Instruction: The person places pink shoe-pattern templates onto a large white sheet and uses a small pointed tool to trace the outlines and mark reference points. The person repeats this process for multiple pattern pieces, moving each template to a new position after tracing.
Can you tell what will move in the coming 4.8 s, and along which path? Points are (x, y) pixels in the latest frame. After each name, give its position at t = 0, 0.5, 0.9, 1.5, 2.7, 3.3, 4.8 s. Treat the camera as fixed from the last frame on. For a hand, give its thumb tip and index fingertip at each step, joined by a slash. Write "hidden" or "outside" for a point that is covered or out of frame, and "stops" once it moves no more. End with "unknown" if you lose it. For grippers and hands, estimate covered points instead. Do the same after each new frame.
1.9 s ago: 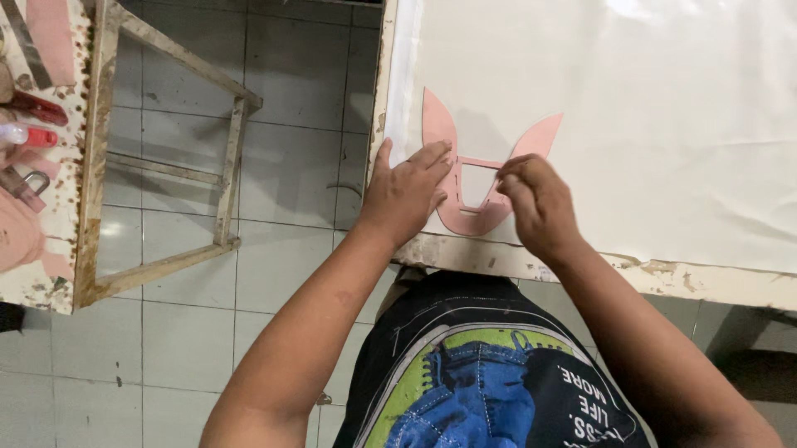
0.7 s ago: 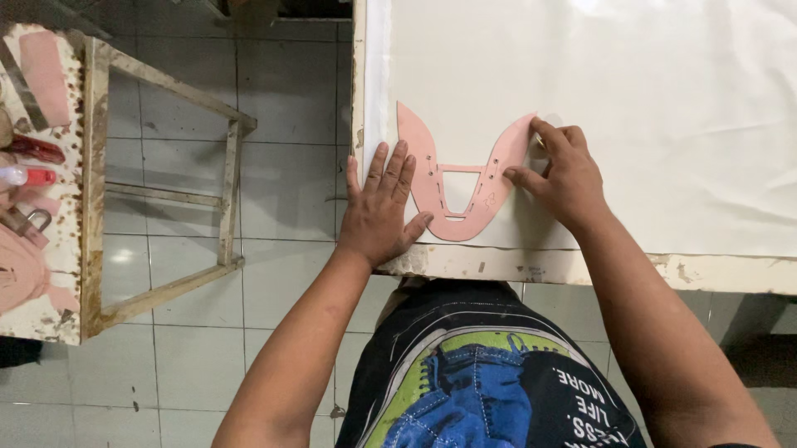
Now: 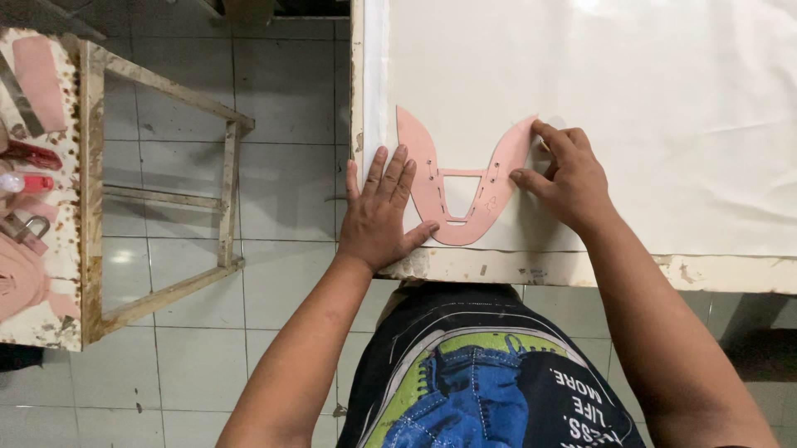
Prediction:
thin pointed marking tool: (543, 148) (544, 147) hidden hidden (475, 173) (457, 218) (488, 210)
left hand: (436, 227)/(411, 161) (437, 227)/(412, 161) (437, 225)/(420, 166) (438, 225)/(420, 166) (436, 225)/(427, 169) (438, 225)/(436, 183) (437, 226)/(436, 184)
right hand: (516, 178)/(538, 125) (514, 178)/(539, 126) (514, 178)/(538, 125) (515, 177)/(539, 124) (468, 180)/(469, 167) (465, 225)/(464, 218) (490, 215)/(491, 207)

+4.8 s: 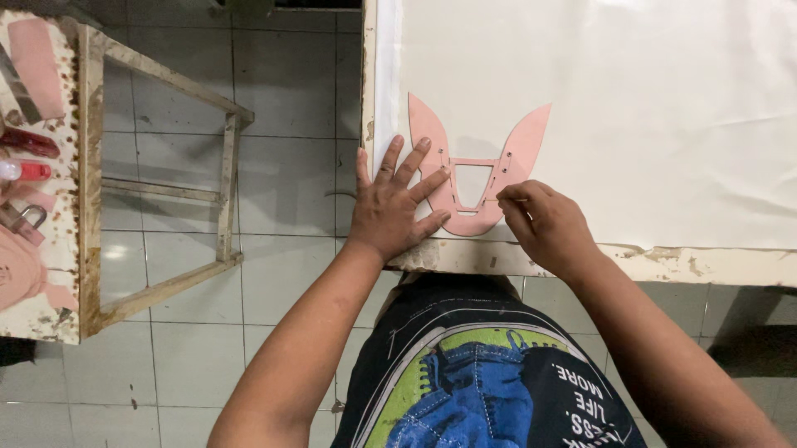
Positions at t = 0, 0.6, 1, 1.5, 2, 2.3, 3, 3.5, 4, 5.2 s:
thin pointed marking tool: (501, 200) (495, 210) (477, 212) (465, 197) (461, 208) (461, 181) (455, 171) (454, 169) (461, 149) (528, 177)
right hand: (503, 205)/(503, 197) (495, 217)/(500, 208) (482, 223)/(484, 216) (474, 207)/(474, 197) (467, 221)/(466, 213) (470, 194)/(470, 184) (464, 180)/(462, 172) (460, 176)/(462, 169) (458, 154)/(461, 145) (516, 181)/(520, 171)

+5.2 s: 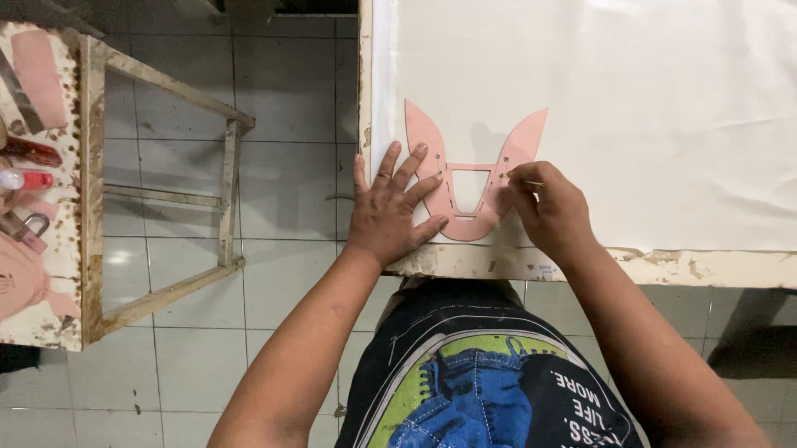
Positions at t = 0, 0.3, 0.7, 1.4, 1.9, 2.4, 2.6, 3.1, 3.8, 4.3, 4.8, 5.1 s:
pink U-shaped shoe-pattern template: (471, 167) (471, 167) (471, 167) (471, 167) (628, 130) (596, 114) (518, 122) (514, 132) (487, 55) (484, 41) (490, 34) (490, 30)
thin pointed marking tool: (526, 182) (542, 159) (539, 160) (578, 129) (744, 137) (655, 115) (623, 107) (572, 63) (576, 8) (570, 16) (574, 21) (573, 23)
left hand: (445, 224)/(438, 183) (445, 225)/(438, 185) (445, 223)/(438, 184) (445, 224)/(437, 183) (435, 210)/(420, 157) (425, 207)/(415, 161) (423, 209)/(414, 164) (427, 208)/(417, 163) (431, 104)/(417, 51) stops
right hand: (514, 186)/(518, 176) (534, 163)/(536, 154) (529, 162)/(532, 156) (565, 148)/(552, 134) (714, 138)/(714, 135) (668, 143)/(646, 123) (591, 116)/(616, 89) (535, 94)/(573, 57) (557, 15)/(561, 31) (546, 34)/(560, 1) (547, 40)/outside (546, 45)/(563, 2)

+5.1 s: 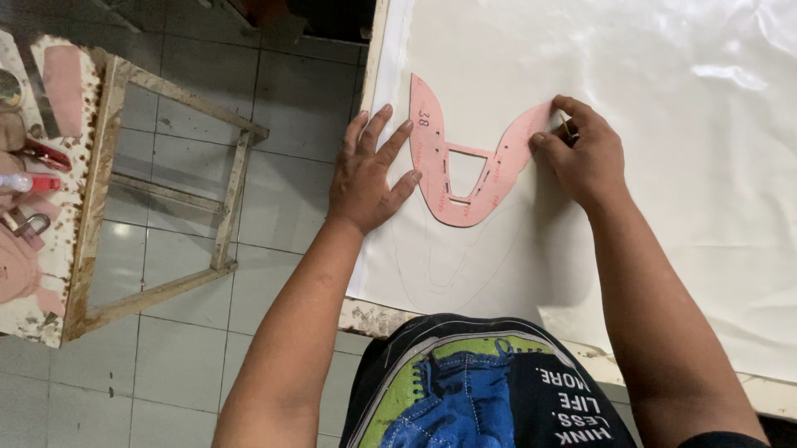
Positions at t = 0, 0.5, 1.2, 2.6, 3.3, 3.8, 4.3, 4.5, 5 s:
thin pointed marking tool: (565, 126) (565, 126) (564, 127) (558, 127) hidden hidden (411, 73) (417, 83) (432, 109)
left hand: (419, 176)/(410, 126) (419, 176)/(410, 127) (419, 177)/(408, 128) (426, 180)/(425, 139) (459, 193)/(454, 157) (456, 199)/(459, 162) (449, 173)/(414, 138) (447, 177)/(419, 123) (440, 158)/(414, 132)
right hand: (537, 142)/(559, 103) (535, 140)/(558, 103) (536, 141)/(560, 103) (536, 140)/(558, 103) (400, 137)/(400, 132) (408, 145)/(410, 148) (411, 64)/(416, 65) (411, 62)/(417, 63) (456, 118)/(455, 116)

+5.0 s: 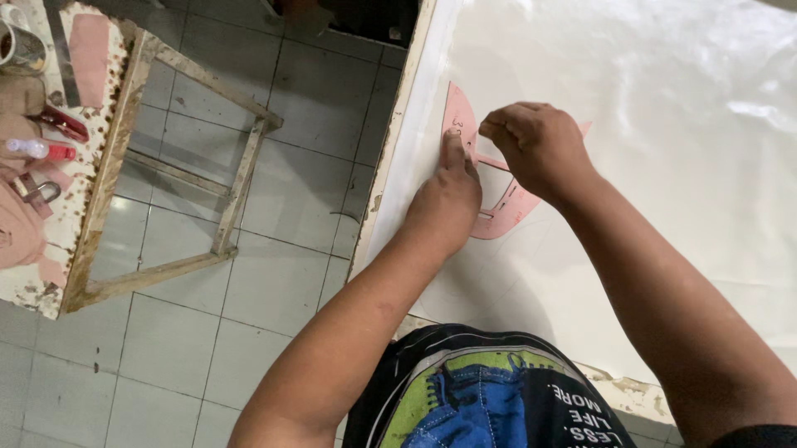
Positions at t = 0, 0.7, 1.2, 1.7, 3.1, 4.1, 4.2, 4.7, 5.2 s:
thin pointed marking tool: (467, 118) (484, 154) (484, 178) (505, 191) (554, 142) (583, 150) (568, 173) (497, 239) (465, 232)
left hand: (468, 167)/(443, 138) (459, 185)/(459, 157) (457, 193)/(464, 160) (464, 219)/(463, 156) (480, 210)/(522, 162) (473, 209)/(520, 165) (476, 211)/(520, 167) (460, 219)/(473, 144) (462, 211)/(467, 156)
right hand: (491, 130)/(490, 127) (498, 156)/(501, 151) (495, 188)/(493, 180) (515, 185)/(517, 189) (560, 139)/(561, 138) (593, 152)/(596, 150) (575, 177)/(578, 174) (503, 248)/(506, 238) (475, 244)/(472, 233)

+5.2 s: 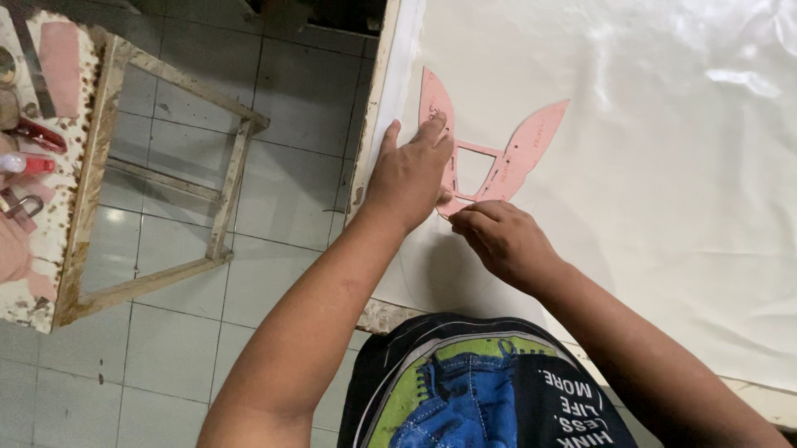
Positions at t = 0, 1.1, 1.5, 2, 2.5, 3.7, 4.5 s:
thin pointed marking tool: (448, 219) (423, 157) (439, 120) (462, 70) (485, 152) (458, 194) (467, 195)
left hand: (445, 198)/(447, 142) (457, 181)/(457, 148) (461, 177)/(463, 149) (453, 166)/(449, 137) (444, 197)/(445, 141) (446, 204)/(441, 143) (444, 197)/(442, 148)
right hand: (458, 231)/(455, 220) (435, 154)/(429, 147) (423, 162)/(425, 160) (465, 64)/(467, 64) (486, 155)/(485, 147) (469, 206)/(465, 195) (476, 200)/(477, 192)

